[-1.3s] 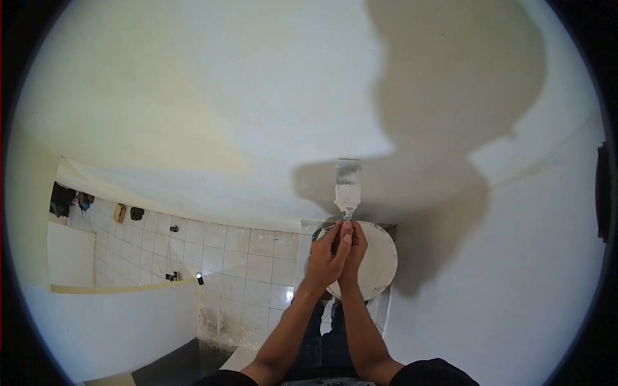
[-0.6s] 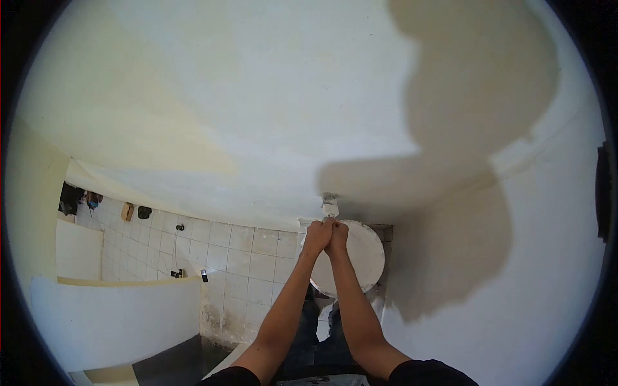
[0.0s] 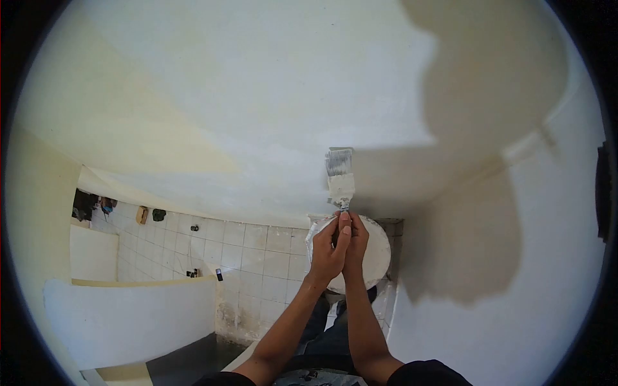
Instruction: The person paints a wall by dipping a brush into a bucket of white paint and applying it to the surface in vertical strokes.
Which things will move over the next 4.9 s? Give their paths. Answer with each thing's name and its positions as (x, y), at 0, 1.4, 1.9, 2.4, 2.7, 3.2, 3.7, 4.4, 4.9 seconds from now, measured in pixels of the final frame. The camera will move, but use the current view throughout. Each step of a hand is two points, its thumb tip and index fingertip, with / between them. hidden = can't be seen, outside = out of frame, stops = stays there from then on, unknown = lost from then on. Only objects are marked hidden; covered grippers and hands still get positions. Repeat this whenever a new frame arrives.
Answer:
flat paintbrush coated in white paint: (341, 187) (312, 196) (299, 193) (299, 204) (299, 202) (288, 194) (284, 208) (271, 195) (275, 208)
left hand: (348, 226)/(346, 218) (319, 230)/(320, 223) (296, 222)/(298, 216) (298, 217)/(298, 228) (298, 213)/(298, 221) (286, 226)/(287, 217) (283, 221)/(284, 229) (270, 220)/(274, 217) (274, 217)/(277, 225)
right hand: (344, 216)/(336, 216) (316, 222)/(314, 218) (301, 216)/(297, 216) (301, 219)/(297, 223) (300, 213)/(295, 218) (289, 216)/(286, 214) (286, 221)/(282, 222) (274, 215)/(272, 214) (277, 218)/(276, 219)

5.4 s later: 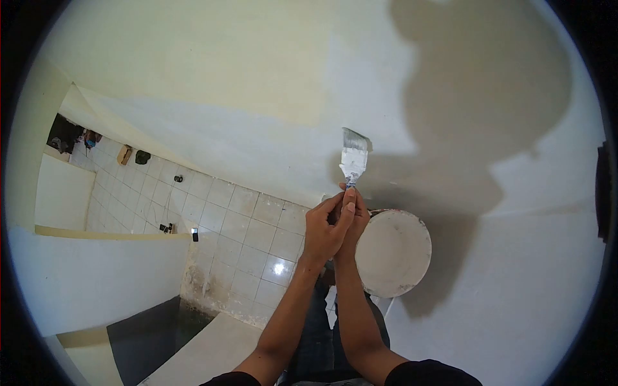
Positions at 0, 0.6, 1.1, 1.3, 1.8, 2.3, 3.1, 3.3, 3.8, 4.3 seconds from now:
flat paintbrush coated in white paint: (353, 162) (372, 190) (427, 182) (402, 199) (463, 206) (446, 217) (397, 241) (400, 240) (441, 244) (460, 214)
left hand: (351, 203)/(345, 195) (373, 212)/(366, 214) (428, 226)/(419, 217) (409, 223)/(398, 226) (466, 234)/(452, 232) (451, 240)/(438, 240) (399, 248)/(394, 252) (401, 247)/(395, 254) (443, 271)/(429, 274) (464, 238)/(452, 242)
right hand: (350, 193)/(339, 189) (367, 206)/(357, 206) (420, 214)/(408, 207) (397, 216)/(386, 215) (454, 223)/(442, 223) (439, 233)/(430, 232) (391, 247)/(385, 251) (394, 246)/(387, 249) (433, 264)/(424, 262) (451, 233)/(445, 228)

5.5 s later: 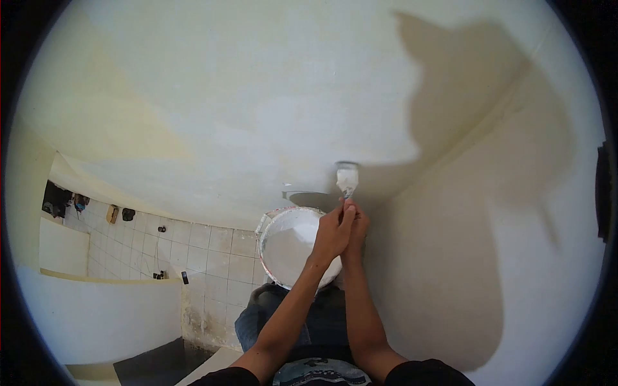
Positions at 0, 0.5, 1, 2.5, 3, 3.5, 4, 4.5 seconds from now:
flat paintbrush coated in white paint: (347, 180) (340, 196) (340, 171) (292, 161) (284, 191) (277, 160) (307, 173) (336, 158)
left hand: (351, 206)/(349, 208) (345, 212)/(342, 218) (346, 203)/(346, 207) (298, 195)/(301, 203) (284, 204)/(287, 214) (275, 201)/(282, 203) (307, 190)/(310, 202) (343, 182)/(338, 189)
right hand: (347, 203)/(339, 206) (337, 214)/(333, 216) (340, 201)/(334, 199) (298, 189)/(291, 195) (285, 205)/(279, 212) (281, 190)/(274, 192) (307, 193)/(301, 198) (339, 178)/(328, 182)

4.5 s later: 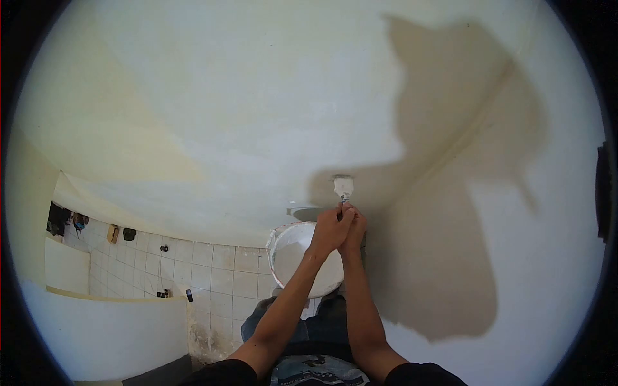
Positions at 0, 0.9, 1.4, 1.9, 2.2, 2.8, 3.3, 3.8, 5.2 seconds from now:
flat paintbrush coated in white paint: (344, 188) (344, 208) (384, 164) (358, 200) (354, 208) (358, 181) (329, 218) (325, 188) (298, 193)
left hand: (351, 209)/(347, 214) (351, 219)/(345, 228) (392, 205)/(387, 207) (366, 215)/(360, 225) (365, 215)/(359, 224) (366, 215)/(362, 212) (335, 226)/(332, 236) (334, 221)/(332, 221) (308, 226)/(303, 228)
right hand: (347, 205)/(337, 208) (341, 221)/(336, 225) (385, 194)/(374, 192) (359, 216)/(352, 222) (356, 217)/(350, 224) (361, 206)/(350, 207) (330, 227)/(326, 235) (331, 212)/(323, 217) (302, 214)/(295, 220)

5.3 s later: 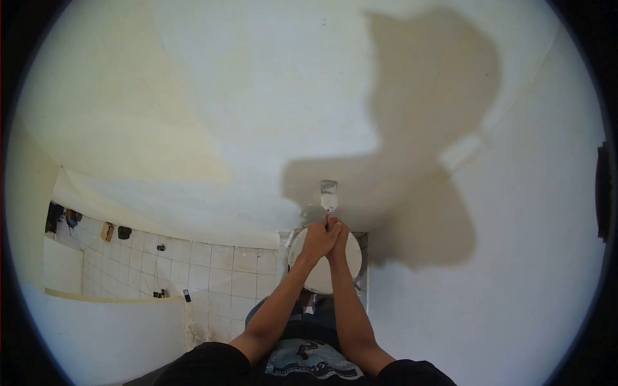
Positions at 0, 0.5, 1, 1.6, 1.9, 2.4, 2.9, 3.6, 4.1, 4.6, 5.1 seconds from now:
flat paintbrush coated in white paint: (328, 202) (357, 142) (338, 183) (353, 141) (324, 185) (322, 104) (300, 182) (301, 173) (320, 256) (323, 248) (326, 243)
left hand: (339, 223)/(331, 226) (371, 196)/(362, 187) (351, 206)/(338, 214) (371, 189)/(359, 186) (344, 205)/(329, 213) (346, 167)/(333, 162) (309, 206)/(304, 209) (307, 208)/(305, 206) (328, 262)/(321, 272) (326, 252)/(325, 261) (331, 252)/(327, 260)
right hand: (332, 214)/(323, 220) (359, 174)/(346, 176) (340, 199)/(331, 211) (358, 172)/(345, 174) (331, 196)/(322, 211) (334, 147)/(315, 148) (302, 200)/(297, 212) (302, 198)/(294, 202) (321, 263)/(318, 268) (323, 254)/(320, 259) (327, 252)/(322, 255)

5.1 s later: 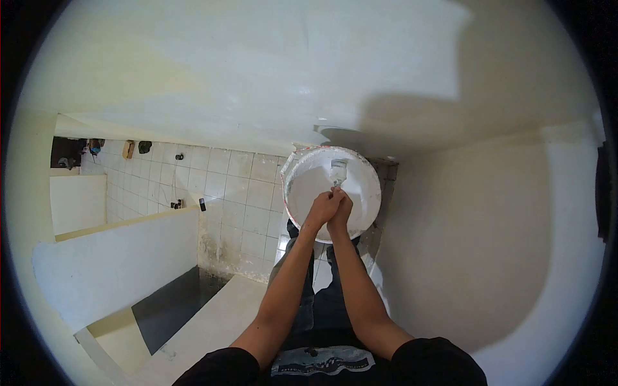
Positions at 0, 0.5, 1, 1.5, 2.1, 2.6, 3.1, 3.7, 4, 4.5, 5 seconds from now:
flat paintbrush coated in white paint: (338, 176) (317, 135) outside (258, 47) hidden (233, 15) hidden (219, 3) hidden (265, 102) hidden
left hand: (340, 191)/(336, 198) (324, 211)/(322, 192) (201, 88)/(250, 86) (262, 90)/(278, 111) unknown
right hand: (336, 189)/(330, 190) (318, 182)/(306, 173) (215, 57)/(225, 62) (256, 82)/(245, 106) outside/(172, 30) (235, 82)/(233, 123) unknown

